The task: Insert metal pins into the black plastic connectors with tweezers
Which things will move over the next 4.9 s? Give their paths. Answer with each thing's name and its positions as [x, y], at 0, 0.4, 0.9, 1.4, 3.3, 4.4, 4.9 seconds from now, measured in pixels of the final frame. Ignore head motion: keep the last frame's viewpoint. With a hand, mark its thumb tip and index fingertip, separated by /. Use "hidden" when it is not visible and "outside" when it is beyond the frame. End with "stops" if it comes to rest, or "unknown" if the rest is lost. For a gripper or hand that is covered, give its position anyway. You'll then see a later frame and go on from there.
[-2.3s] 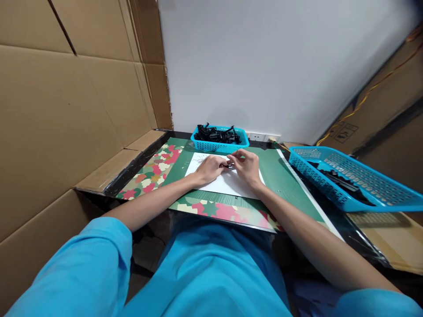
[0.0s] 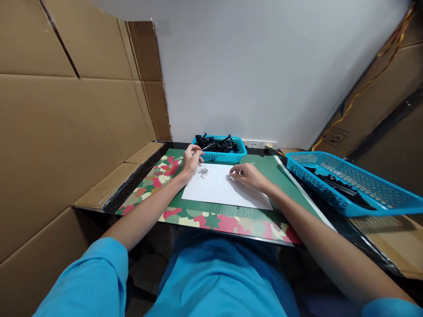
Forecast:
black plastic connector: [197, 152] [196, 151] [198, 155] [204, 157] [226, 172] stops
left hand: [203, 151]/[200, 149] [200, 151]/[199, 150] [203, 155]/[202, 154] [208, 156]/[207, 156] [229, 176]/[226, 174] stops
right hand: [232, 173]/[231, 175] [209, 174]/[208, 175] [210, 177]/[207, 178] [212, 174]/[212, 175] unknown

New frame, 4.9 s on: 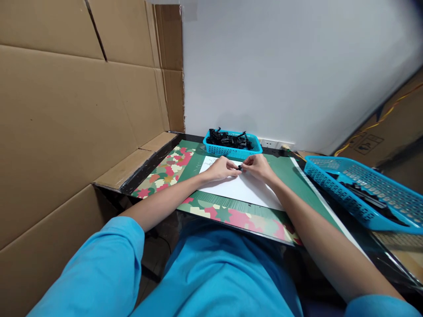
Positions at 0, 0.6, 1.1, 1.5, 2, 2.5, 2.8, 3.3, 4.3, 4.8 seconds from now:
left hand: [241, 173]/[240, 170] [241, 175]/[240, 170] [241, 173]/[241, 170] [240, 173]/[241, 169] [241, 174]/[241, 172] [240, 173]/[240, 174] [239, 173]/[239, 175] [238, 167]/[241, 161] [226, 150]/[233, 148] [215, 134]/[219, 133]
right hand: [243, 166]/[244, 169] [245, 165]/[247, 169] [248, 156]/[249, 160] [244, 153]/[247, 158] [244, 154]/[247, 158] [244, 154]/[250, 158] [245, 155]/[249, 158] [252, 148]/[251, 153] [317, 147]/[319, 148] [304, 142]/[304, 144]

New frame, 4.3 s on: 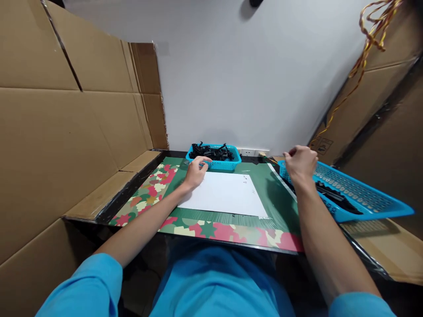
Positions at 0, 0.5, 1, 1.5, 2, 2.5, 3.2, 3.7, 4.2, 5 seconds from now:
black plastic connector: hidden hidden hidden [214, 163] [223, 172] [219, 174] [219, 177] [224, 182] [225, 184] [220, 165]
left hand: [207, 164]/[213, 161] [196, 149]/[201, 148] [208, 144]/[207, 144] [210, 165]/[213, 163] [222, 176]/[219, 173] [222, 174]/[220, 174] [222, 171]/[219, 172] [223, 171]/[224, 176] [225, 173]/[224, 179] [221, 167]/[219, 166]
right hand: [285, 153]/[287, 153] [274, 150]/[274, 151] [237, 166]/[237, 169] [248, 179]/[250, 180] [245, 182]/[248, 182] [240, 183]/[239, 180] [236, 177]/[237, 180] [230, 177]/[229, 178] [227, 173]/[224, 175] [226, 167]/[226, 169]

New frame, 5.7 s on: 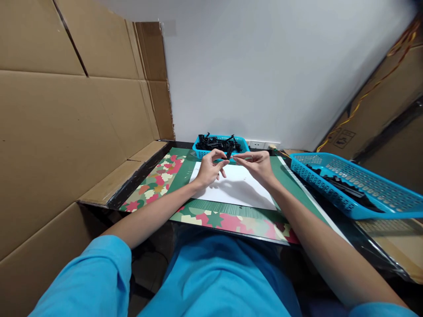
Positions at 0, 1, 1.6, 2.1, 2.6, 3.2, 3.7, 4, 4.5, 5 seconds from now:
black plastic connector: [229, 154] [230, 155] [229, 159] [223, 157] [217, 158] [225, 159] [226, 157] [228, 158] [229, 167] [227, 167]
left hand: [232, 161]/[225, 157] [234, 162]/[224, 159] [231, 158]/[226, 159] [227, 155]/[222, 156] [223, 156]/[223, 157] [226, 166]/[227, 169] [229, 165]/[231, 165] [230, 164]/[232, 166] [227, 155]/[225, 161] [229, 158]/[230, 161]
right hand: [235, 158]/[234, 156] [234, 162]/[231, 160] [234, 163]/[229, 159] [241, 157]/[236, 155] [231, 172]/[233, 172] [231, 170]/[233, 173] [231, 162]/[229, 164] [233, 159]/[232, 162] [236, 159]/[236, 162] [231, 158]/[228, 158]

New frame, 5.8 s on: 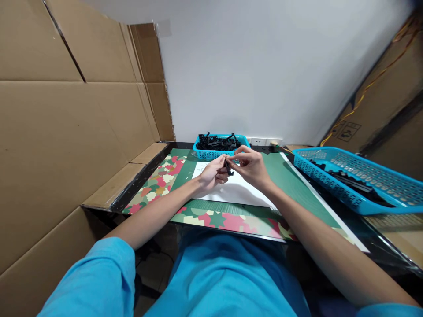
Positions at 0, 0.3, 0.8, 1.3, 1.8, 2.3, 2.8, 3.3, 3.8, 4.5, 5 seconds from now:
black plastic connector: [228, 167] [227, 165] [224, 161] [224, 161] [226, 170] [225, 169] [221, 167] [218, 161] [222, 162] [219, 168] [218, 169]
left hand: [229, 157]/[230, 161] [227, 155]/[226, 160] [226, 153]/[224, 158] [226, 154]/[226, 159] [228, 159]/[228, 163] [228, 160]/[228, 164] [227, 159]/[225, 167] [217, 156]/[221, 159] [221, 152]/[224, 160] [231, 158]/[227, 162] [231, 158]/[229, 164]
right hand: [226, 161]/[226, 161] [229, 159]/[226, 166] [228, 163]/[221, 158] [230, 162]/[222, 160] [231, 163]/[224, 163] [230, 163]/[226, 163] [228, 165]/[226, 165] [226, 172]/[222, 171] [226, 168]/[228, 173] [232, 161]/[229, 162] [232, 161]/[230, 162]

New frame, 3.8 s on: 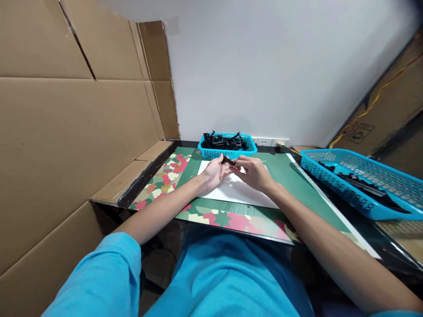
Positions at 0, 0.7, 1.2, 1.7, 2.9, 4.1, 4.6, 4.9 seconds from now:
black plastic connector: [228, 161] [225, 167] [224, 168] [223, 168] [225, 169] [233, 151] stops
left hand: [227, 151]/[230, 159] [237, 158]/[233, 161] [237, 158]/[235, 163] [239, 160]/[235, 162] [228, 147]/[228, 165] [236, 159]/[231, 152] stops
right hand: [232, 168]/[234, 172] [238, 160]/[235, 161] [238, 161]/[236, 161] [239, 162]/[237, 164] [234, 162]/[237, 165] [241, 159]/[239, 161] stops

